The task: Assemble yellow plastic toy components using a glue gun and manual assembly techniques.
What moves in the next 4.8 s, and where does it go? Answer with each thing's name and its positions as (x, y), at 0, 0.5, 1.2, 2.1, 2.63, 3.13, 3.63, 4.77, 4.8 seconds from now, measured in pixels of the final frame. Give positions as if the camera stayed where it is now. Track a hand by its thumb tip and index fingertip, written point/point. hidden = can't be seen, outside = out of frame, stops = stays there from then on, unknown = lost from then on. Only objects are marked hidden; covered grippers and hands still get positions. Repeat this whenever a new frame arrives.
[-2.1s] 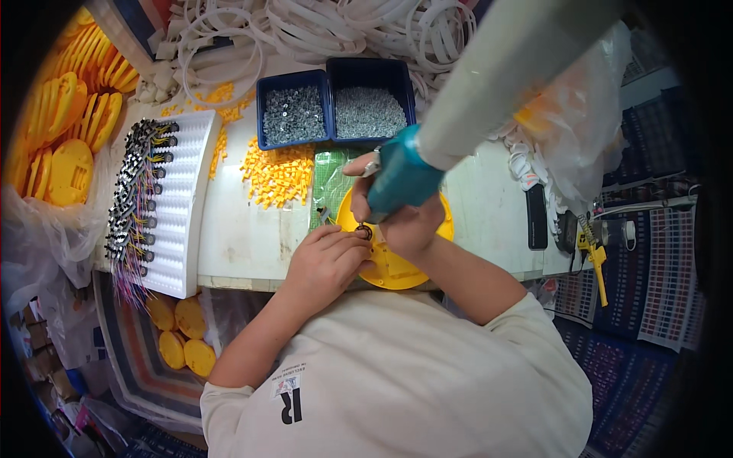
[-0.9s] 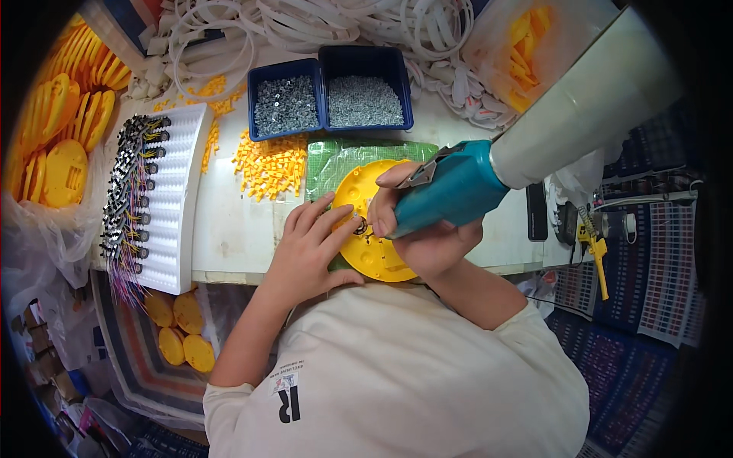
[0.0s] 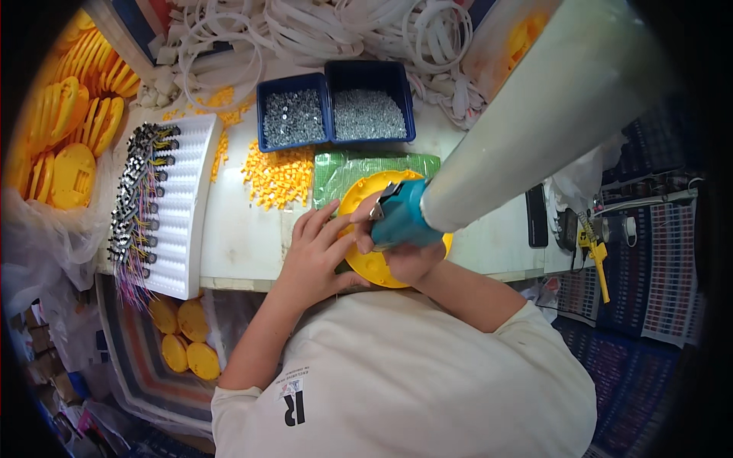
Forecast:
teal electric screwdriver: (404, 215) (416, 141) (388, 58) stops
yellow soldering gun: (596, 250) (596, 250) (596, 254) (529, 279) (494, 266) (484, 276) (443, 284) stops
left hand: (365, 282)/(360, 233) (338, 243)/(324, 203) (278, 218)/(273, 205) (317, 259)/(341, 249) (314, 263)/(322, 249) (328, 269)/(331, 261) (311, 275)/(318, 262) (365, 263)/(372, 254) (363, 263)/(371, 253)
right hand: (436, 231)/(358, 215) (454, 200)/(386, 148) (587, 266)/(589, 263) (536, 294)/(543, 266) (507, 287)/(513, 249) (497, 301)/(504, 262) (454, 313)/(463, 284) (451, 322)/(462, 288) (451, 320)/(463, 287)

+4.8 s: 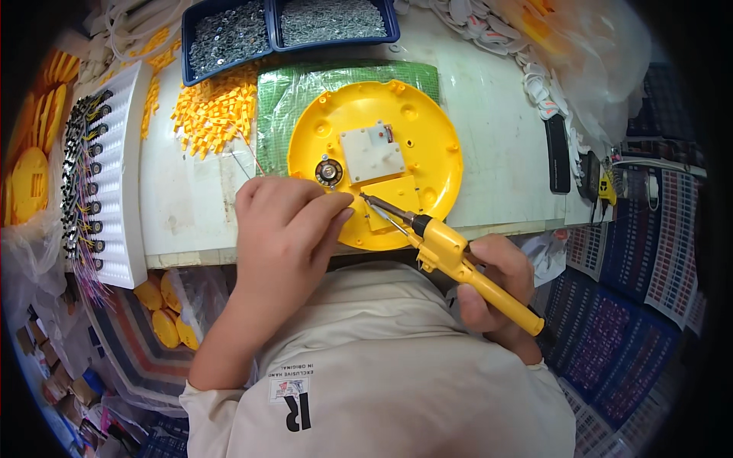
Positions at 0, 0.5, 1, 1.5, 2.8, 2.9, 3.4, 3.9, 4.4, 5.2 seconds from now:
yellow soldering gun: (446, 251) (459, 252) (444, 253) (455, 250) (500, 246) (515, 244) (503, 255) (489, 267) (485, 267) (504, 259)
right hand: (460, 292)/(477, 248) (471, 291)/(488, 249) (461, 292)/(475, 253) (467, 289)/(486, 247) (511, 288)/(530, 246) (526, 288)/(541, 245) (516, 291)/(534, 253) (497, 302)/(516, 264) (494, 301)/(514, 264) (512, 303)/(534, 257)

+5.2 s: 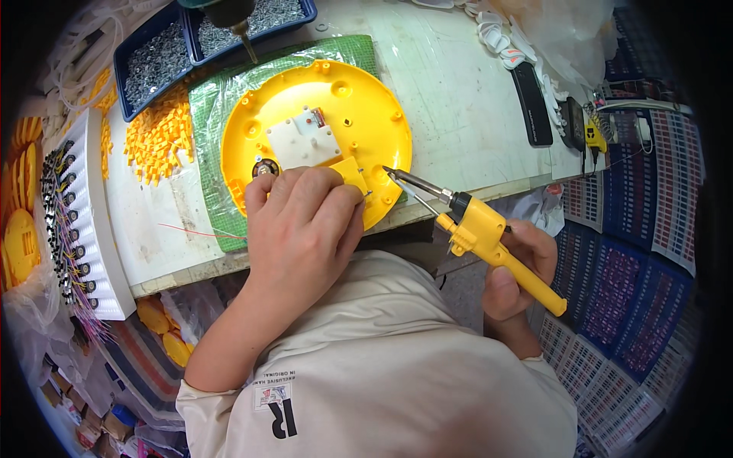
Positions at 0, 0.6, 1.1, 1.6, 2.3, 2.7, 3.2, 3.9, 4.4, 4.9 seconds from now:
round yellow toy base with white gearbox: (316, 149) (315, 152) (316, 175) stops
yellow soldering gun: (481, 230) (437, 88) (427, 114) (450, 169) (422, 177) (419, 176) (440, 163) (428, 152) (450, 144) (446, 151)
small green circuit board with wires: hidden (251, 239) (218, 237) (212, 242) hidden hidden hidden hidden hidden hidden
left hand: (353, 209)/(351, 200) (202, 235)/(195, 193) (127, 246)/(120, 241) (181, 161)/(180, 123) (292, 148)/(285, 142) (297, 144)/(286, 137) (306, 156)/(294, 152) (306, 157)/(294, 153) (306, 157)/(293, 153) (301, 152)/(292, 144)
right hand: (497, 280)/(516, 224) (415, 152)/(425, 101) (414, 180)/(419, 134) (484, 214)/(486, 153) (459, 226)/(458, 170) (459, 225)/(457, 171) (488, 196)/(468, 149) (484, 178)/(454, 138) (497, 180)/(476, 128) (490, 185)/(477, 137)

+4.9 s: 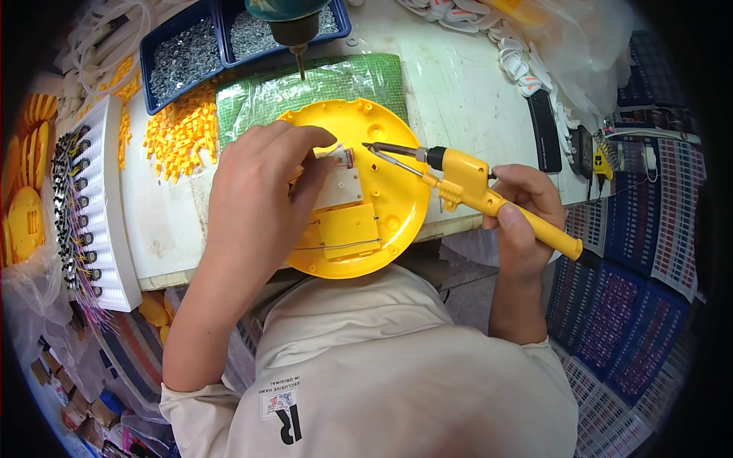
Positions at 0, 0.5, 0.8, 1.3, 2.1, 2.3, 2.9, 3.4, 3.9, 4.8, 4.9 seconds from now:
yellow soldering gun: (467, 181) (464, 183) (452, 185) (445, 184) (556, 178) (617, 197) (618, 184) stops
left hand: (326, 166)/(318, 157) (326, 159)/(317, 153) (327, 160)/(318, 155) (328, 160)/(319, 156) (326, 161)/(317, 158) (308, 157)/(296, 157) unknown
right hand: (501, 211)/(492, 164) (499, 213)/(491, 164) (489, 215)/(480, 166) (482, 214)/(472, 168) (568, 215)/(570, 178) (615, 225)/(621, 207) (617, 200)/(620, 188) (553, 189)/(547, 178) (266, 258)/(247, 244) (269, 232)/(233, 182) (268, 233)/(230, 184)

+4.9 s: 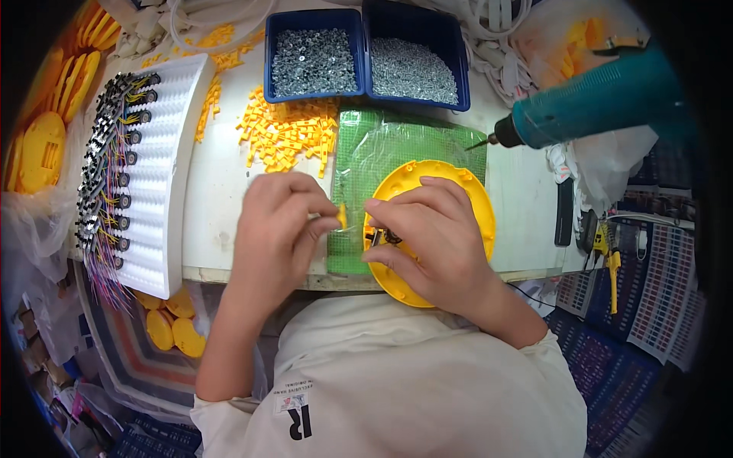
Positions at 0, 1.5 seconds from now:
small yellow plastic cap: (342, 215) (363, 244)
left hand: (329, 220)/(323, 208) (362, 253)/(347, 223)
right hand: (375, 259)/(371, 210) (384, 264)/(379, 246)

